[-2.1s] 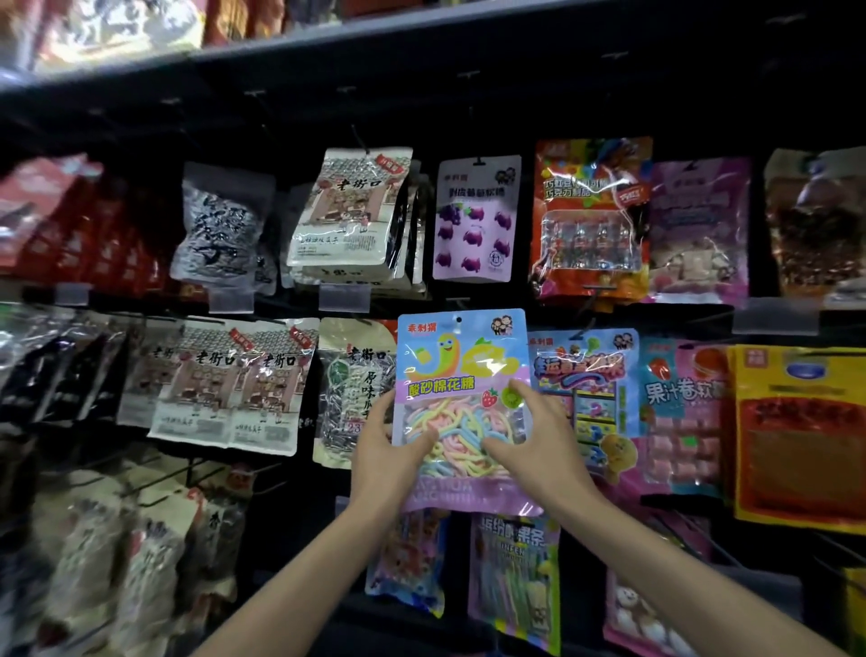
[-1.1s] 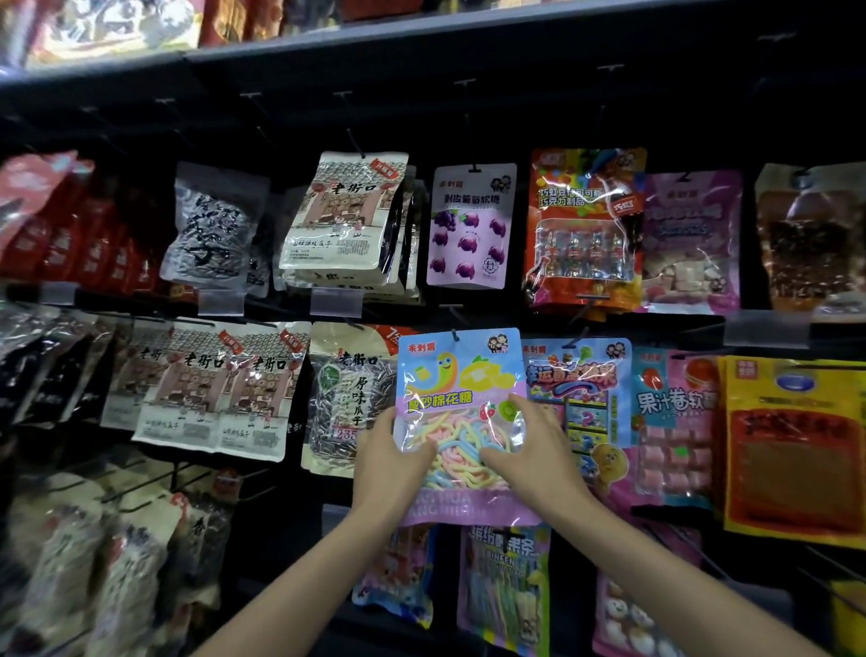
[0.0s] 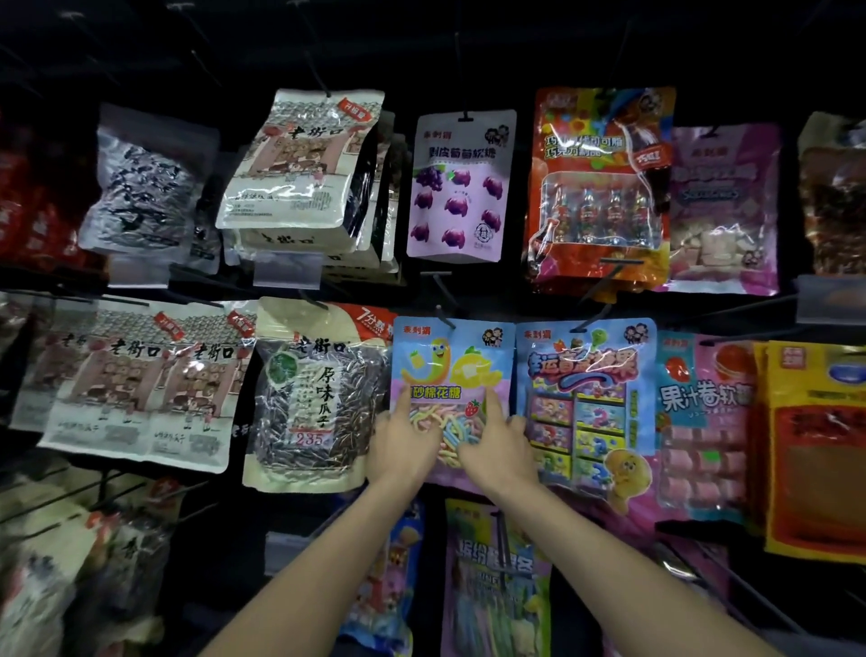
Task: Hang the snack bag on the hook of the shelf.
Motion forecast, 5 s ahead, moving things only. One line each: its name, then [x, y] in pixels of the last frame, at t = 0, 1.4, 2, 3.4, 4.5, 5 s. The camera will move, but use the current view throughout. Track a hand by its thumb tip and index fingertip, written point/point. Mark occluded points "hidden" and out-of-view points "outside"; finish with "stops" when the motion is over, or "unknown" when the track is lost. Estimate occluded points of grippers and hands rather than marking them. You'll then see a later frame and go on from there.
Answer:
blue and pink marshmallow bag: [451, 401] [455, 397] [454, 399] [454, 384] stops
left hand: [435, 423]/[404, 379] [443, 459]/[437, 404] [442, 468]/[433, 416] outside unknown
right hand: [466, 445]/[491, 384] [474, 466]/[455, 407] [488, 484]/[462, 421] outside unknown

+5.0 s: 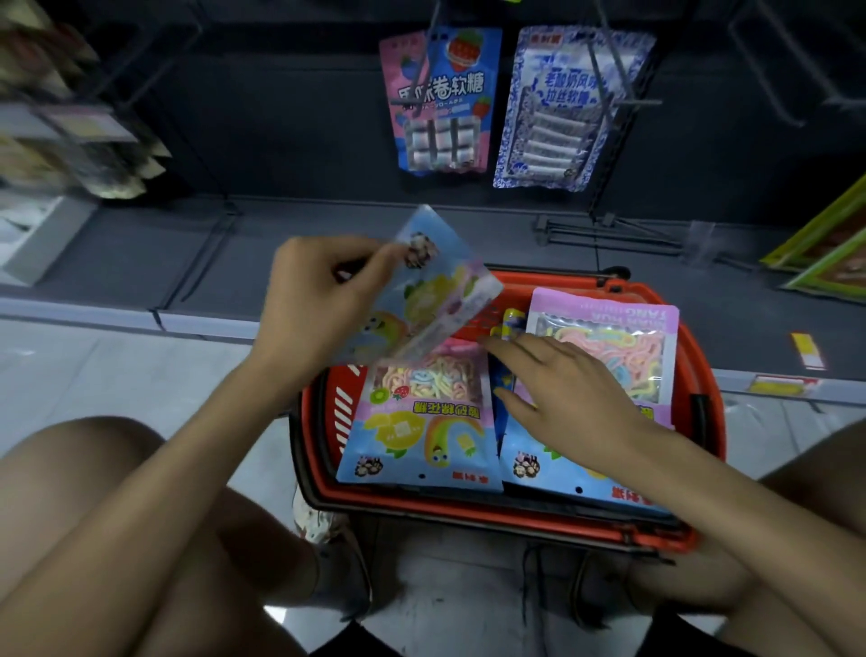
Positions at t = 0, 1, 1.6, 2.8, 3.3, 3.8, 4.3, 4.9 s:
blue and pink marshmallow bag: [413, 295] [507, 311] [507, 267] hidden hidden hidden hidden hidden
left hand: [394, 244]/[403, 268] [387, 239]/[381, 269] [436, 229]/[463, 264] unknown
right hand: [505, 395]/[489, 342] [572, 271]/[569, 322] [576, 240]/[561, 287] unknown

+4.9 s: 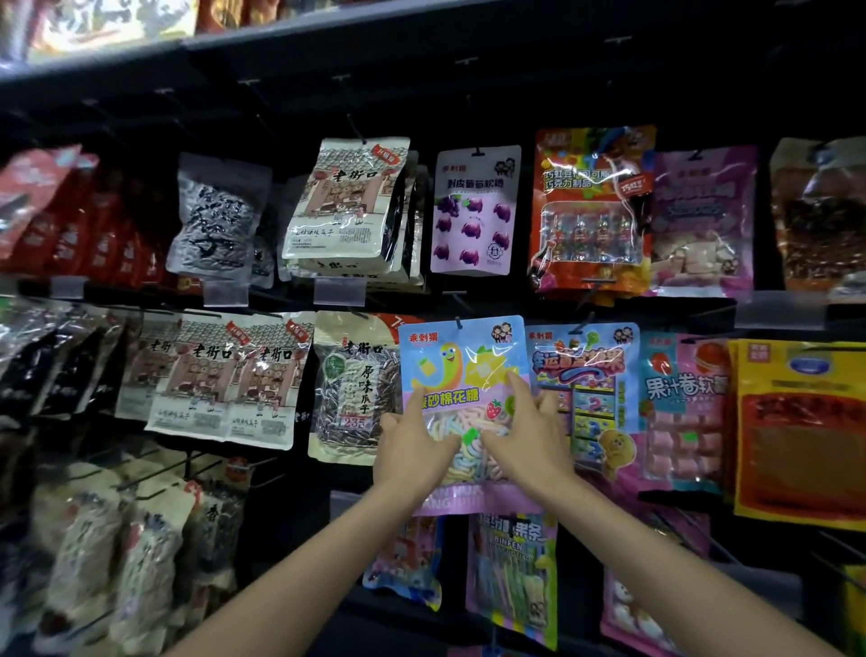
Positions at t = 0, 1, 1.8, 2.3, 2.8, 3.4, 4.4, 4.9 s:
blue and pink marshmallow bag: [468, 412] [470, 395] [472, 395] [471, 394] [471, 393] [471, 404] stops
left hand: [455, 431]/[418, 381] [474, 411]/[433, 370] [457, 444]/[457, 395] [468, 466]/[463, 405] [468, 463]/[466, 411] [467, 546]/[466, 492] outside outside
right hand: [487, 430]/[511, 367] [485, 425]/[508, 369] [507, 457]/[487, 411] [497, 455]/[480, 402] [494, 461]/[476, 419] [510, 558]/[497, 485] outside outside

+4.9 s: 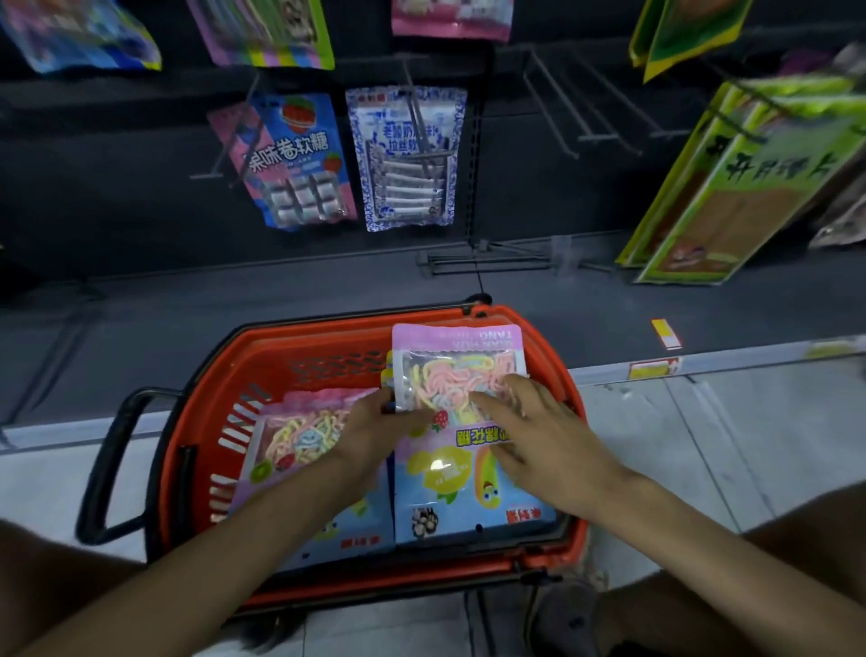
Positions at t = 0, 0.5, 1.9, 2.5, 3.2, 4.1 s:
blue and pink marshmallow bag: [463, 429] [417, 364] [399, 333] [288, 232] hidden hidden
left hand: [430, 414]/[423, 404] [405, 336]/[405, 336] [387, 334]/[395, 341] [280, 268]/[274, 261] outside unknown
right hand: [497, 454]/[479, 397] [479, 379]/[488, 311] [455, 381]/[453, 368] [364, 269]/[378, 246] unknown

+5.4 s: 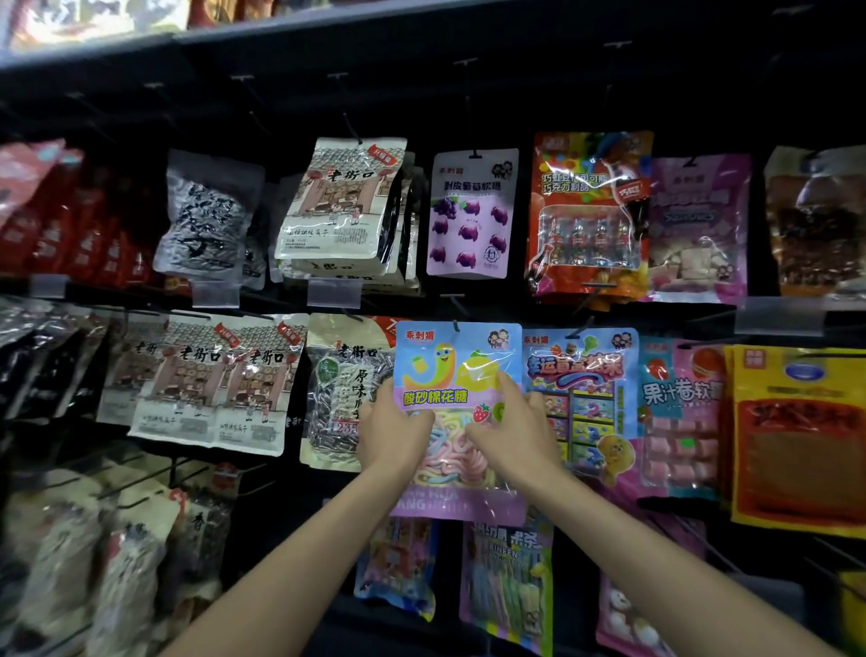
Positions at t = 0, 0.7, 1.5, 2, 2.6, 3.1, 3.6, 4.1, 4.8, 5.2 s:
blue and pink marshmallow bag: [459, 419] [464, 401] [468, 399] [466, 400] [465, 400] [465, 400] [465, 401] [472, 411] hidden hidden
left hand: [429, 409]/[417, 387] [443, 403]/[434, 377] [461, 432]/[442, 374] [454, 450]/[450, 400] [454, 452]/[452, 404] [446, 465]/[454, 411] [454, 466]/[450, 420] [472, 530]/[455, 465] outside outside
right hand: [472, 426]/[501, 366] [479, 415]/[504, 364] [485, 426]/[501, 373] [500, 458]/[477, 404] [498, 466]/[476, 403] [499, 470]/[475, 410] [491, 459]/[479, 417] [486, 516]/[506, 443] outside outside

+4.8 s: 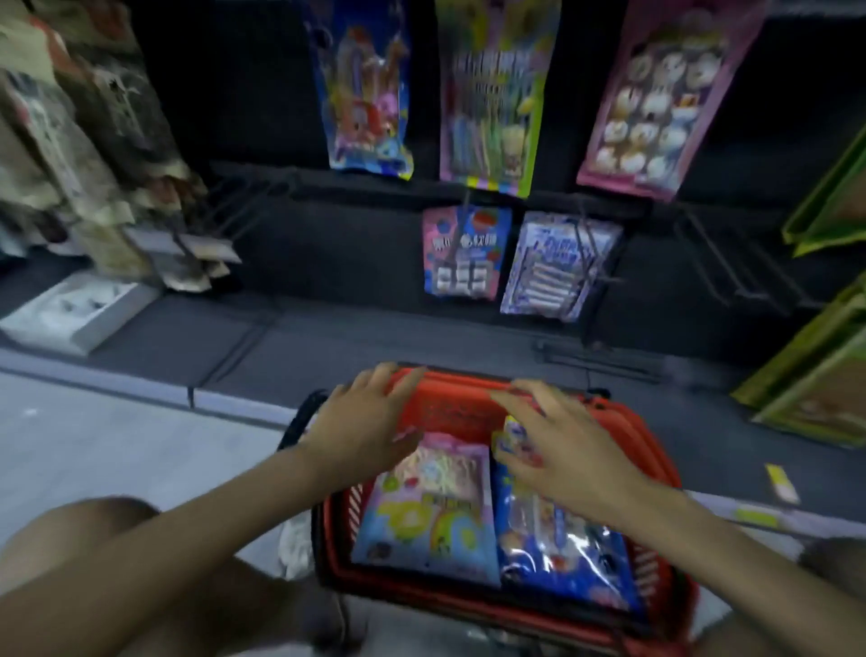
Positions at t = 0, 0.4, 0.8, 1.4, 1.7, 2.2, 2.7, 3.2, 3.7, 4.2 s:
blue and pink marshmallow bag: [430, 508] [430, 508] [430, 508] [427, 471] [446, 412] [452, 369] [444, 350] [504, 411] [513, 409] [533, 310]
left hand: [422, 428]/[419, 361] [379, 457]/[382, 415] [379, 467]/[377, 441] [370, 459]/[375, 439] [370, 460]/[371, 426] [409, 416]/[406, 406] [412, 394]/[409, 382] [489, 434]/[491, 400] [477, 427]/[476, 423] [495, 347]/[479, 328]
right hand: [501, 460]/[495, 400] [443, 573]/[432, 495] [418, 570]/[414, 539] [445, 489]/[444, 500] [464, 398]/[470, 406] [480, 342]/[480, 332] [490, 387]/[515, 333] [511, 408]/[498, 398] [554, 414]/[540, 401] [561, 363]/[610, 309]

